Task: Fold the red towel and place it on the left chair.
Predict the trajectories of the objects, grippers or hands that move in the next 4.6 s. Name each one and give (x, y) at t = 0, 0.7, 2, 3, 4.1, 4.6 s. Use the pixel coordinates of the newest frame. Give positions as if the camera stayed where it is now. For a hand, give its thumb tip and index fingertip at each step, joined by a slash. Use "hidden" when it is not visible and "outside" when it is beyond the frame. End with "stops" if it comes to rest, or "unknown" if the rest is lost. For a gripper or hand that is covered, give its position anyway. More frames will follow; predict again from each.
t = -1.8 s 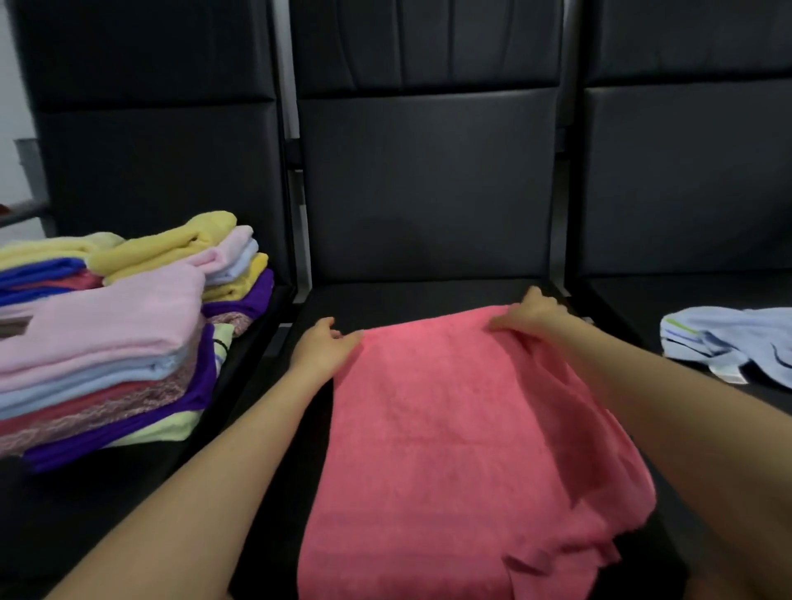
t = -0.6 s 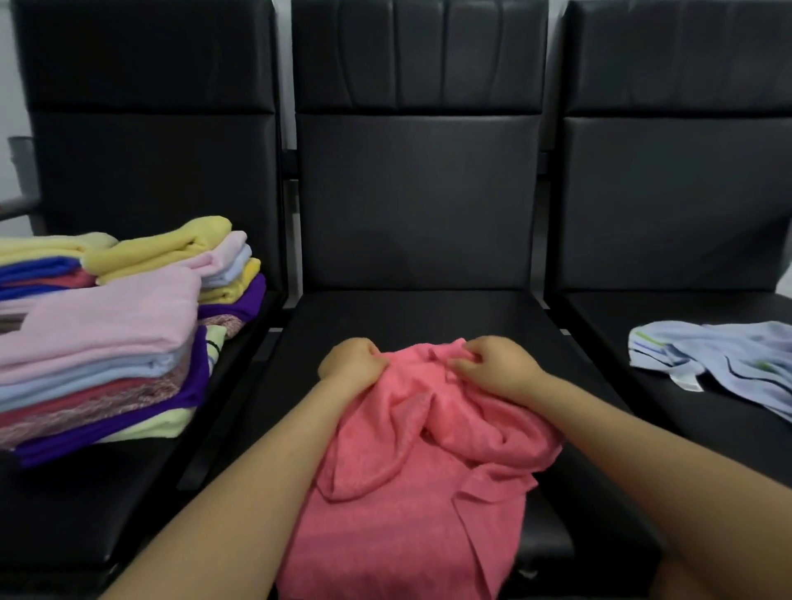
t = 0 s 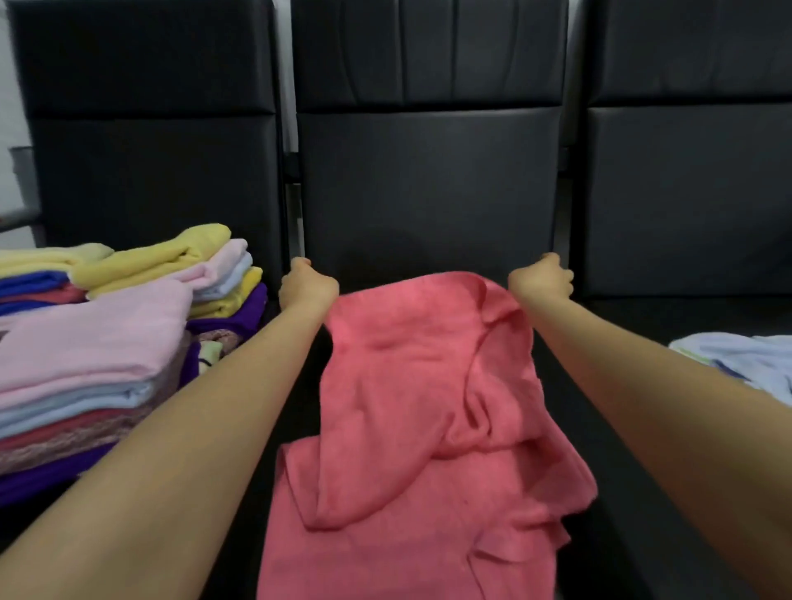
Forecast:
red towel: (421, 445) (421, 493) (441, 410) (415, 379) (424, 354) (444, 258)
left hand: (322, 284)/(307, 264) (432, 448)/(433, 483) (379, 349)/(379, 360) (343, 328)/(339, 333) (351, 302)/(351, 300) (177, 59)/(205, 59)
right hand: (524, 279)/(544, 265) (483, 559)/(488, 547) (528, 375)/(537, 388) (477, 331)/(483, 338) (502, 299)/(507, 300) outside

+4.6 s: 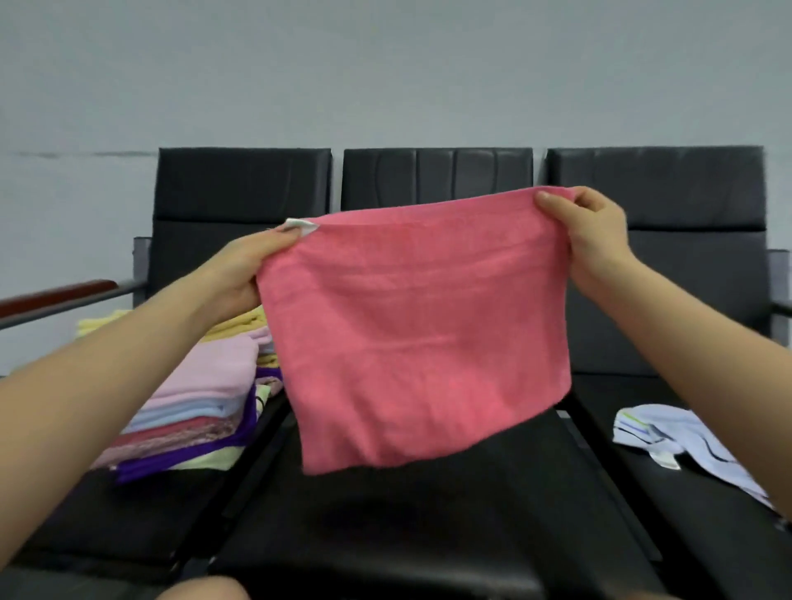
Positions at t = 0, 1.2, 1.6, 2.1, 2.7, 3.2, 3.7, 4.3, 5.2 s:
red towel: (421, 328) (430, 477) (435, 457) (426, 445) (433, 437) (455, 490) (458, 473) (446, 465) (412, 462)
left hand: (303, 232)/(317, 235) (355, 371)/(353, 365) (410, 430)/(415, 429) (434, 519)/(429, 506) (374, 460)/(342, 468) (358, 441)/(362, 450) (366, 416)/(366, 405) (351, 431)/(350, 415) (388, 419)/(389, 423)
right hand: (536, 195)/(548, 201) (513, 391)/(523, 378) (471, 438)/(471, 439) (481, 492)/(475, 495) (516, 458)/(549, 474) (527, 454)/(536, 476) (538, 432)/(550, 422) (530, 437)/(536, 445) (446, 439)/(456, 438)

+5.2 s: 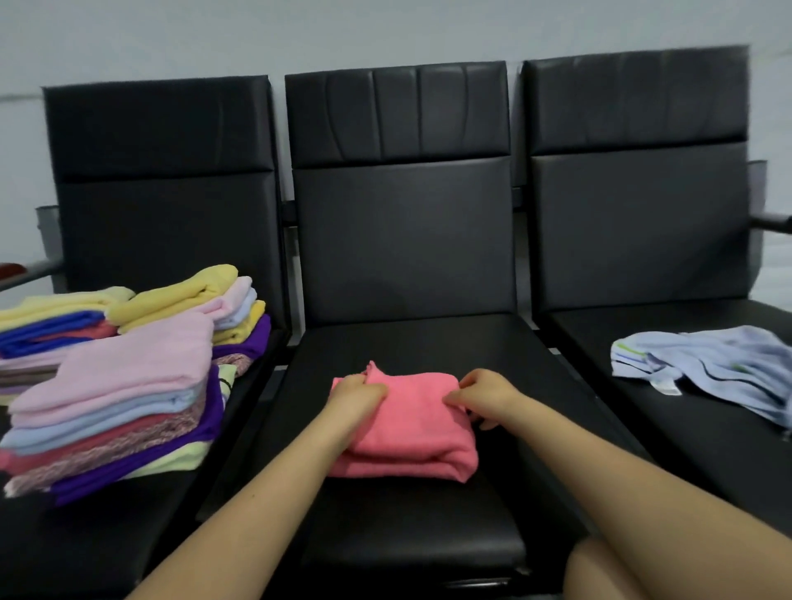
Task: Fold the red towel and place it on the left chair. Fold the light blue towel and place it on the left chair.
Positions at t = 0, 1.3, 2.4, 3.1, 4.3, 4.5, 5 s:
red towel: (408, 427) (108, 344) hidden hidden (173, 342) stops
light blue striped towel: (715, 367) hidden (721, 367) (674, 353) (435, 435) (431, 441) (409, 450)
left hand: (378, 385)/(379, 389) (77, 333)/(64, 331) (652, 379)/(645, 374) (634, 307)/(642, 322) (394, 359)/(390, 383) (414, 377)/(404, 402) (383, 360)/(397, 372)
right hand: (444, 398)/(453, 395) (165, 327)/(192, 308) outside (721, 325)/(716, 347) (481, 385)/(487, 411) (472, 386)/(501, 409) (435, 387)/(452, 402)

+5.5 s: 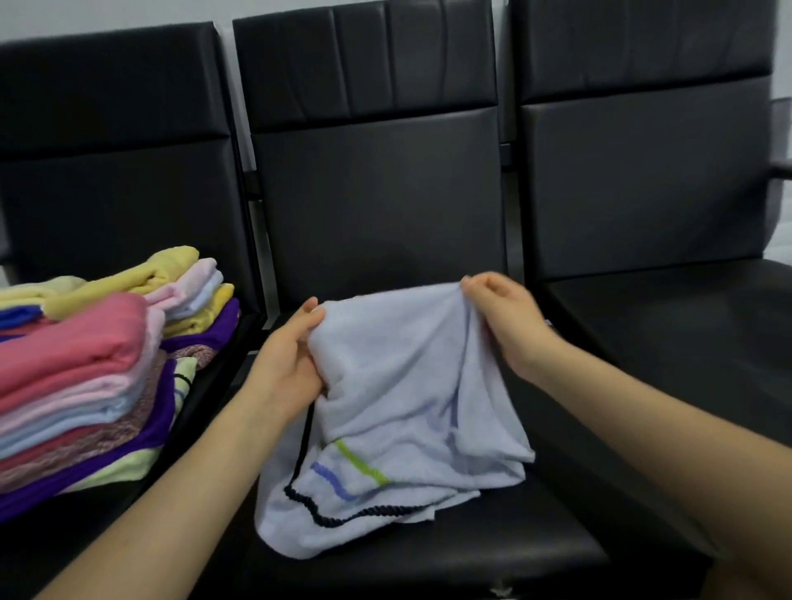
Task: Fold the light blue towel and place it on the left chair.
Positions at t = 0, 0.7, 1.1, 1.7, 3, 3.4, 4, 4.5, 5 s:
light blue striped towel: (396, 414) (389, 456) (387, 423) (391, 463) (410, 441) (426, 444) (401, 410) (406, 427) (413, 428)
left hand: (331, 311)/(331, 300) (373, 377)/(360, 401) (333, 290)/(341, 306) (380, 382)/(369, 411) (376, 375)/(380, 409) (414, 380)/(403, 398) (297, 345)/(310, 346) (318, 373)/(320, 380) (315, 386)/(313, 384)
right hand: (460, 279)/(465, 300) (410, 390)/(422, 394) (412, 299)/(433, 321) (411, 385)/(409, 394) (456, 406)/(457, 424) (465, 401)/(489, 408) (479, 399)/(493, 405) (471, 404)/(485, 389) (496, 400)/(508, 401)

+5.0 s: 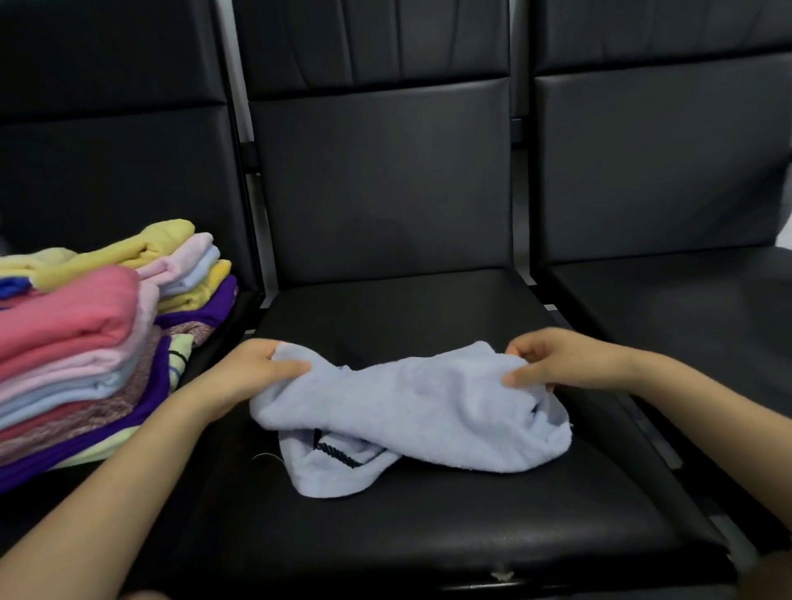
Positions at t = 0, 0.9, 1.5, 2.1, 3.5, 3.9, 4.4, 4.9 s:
light blue striped towel: (415, 411) (389, 370) (397, 359) (387, 346) (420, 385) (394, 386) (414, 378) (402, 377)
left hand: (314, 366)/(312, 363) (331, 294)/(327, 304) (338, 406)/(336, 392) (283, 334)/(299, 337) (343, 381)/(342, 402) (308, 332)/(306, 348) (321, 364)/(283, 385) (312, 363)/(298, 385)
right hand: (501, 384)/(513, 385) (458, 289)/(463, 295) (422, 394)/(430, 393) (479, 311)/(484, 327) (525, 375)/(502, 381) (412, 402)/(433, 396) (467, 330)/(487, 341) (461, 351)/(462, 356)

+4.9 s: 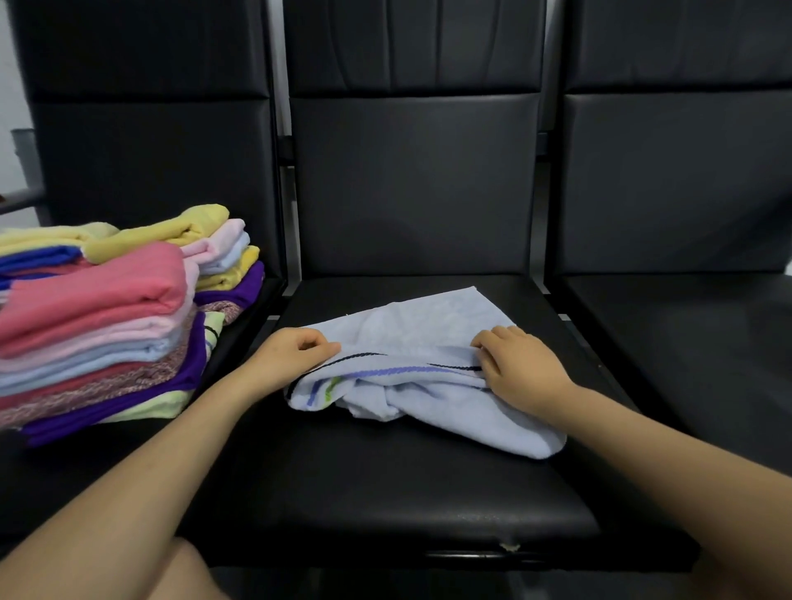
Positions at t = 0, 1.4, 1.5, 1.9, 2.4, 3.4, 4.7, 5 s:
light blue striped towel: (421, 367) (405, 338) (405, 286) (447, 177) (441, 372) (419, 396) (406, 368) (433, 418)
left hand: (339, 348)/(324, 367) (310, 291)/(300, 302) (289, 224)/(283, 242) outside (277, 199)/(293, 188) (346, 329)/(349, 325) (265, 401)/(259, 412) (288, 367)/(291, 379)
right hand: (480, 347)/(479, 352) (476, 251)/(484, 260) (511, 178)/(516, 189) outside/(656, 27) (567, 200)/(571, 212) (478, 316)/(478, 320) (562, 372)/(542, 377) (544, 358)/(534, 374)

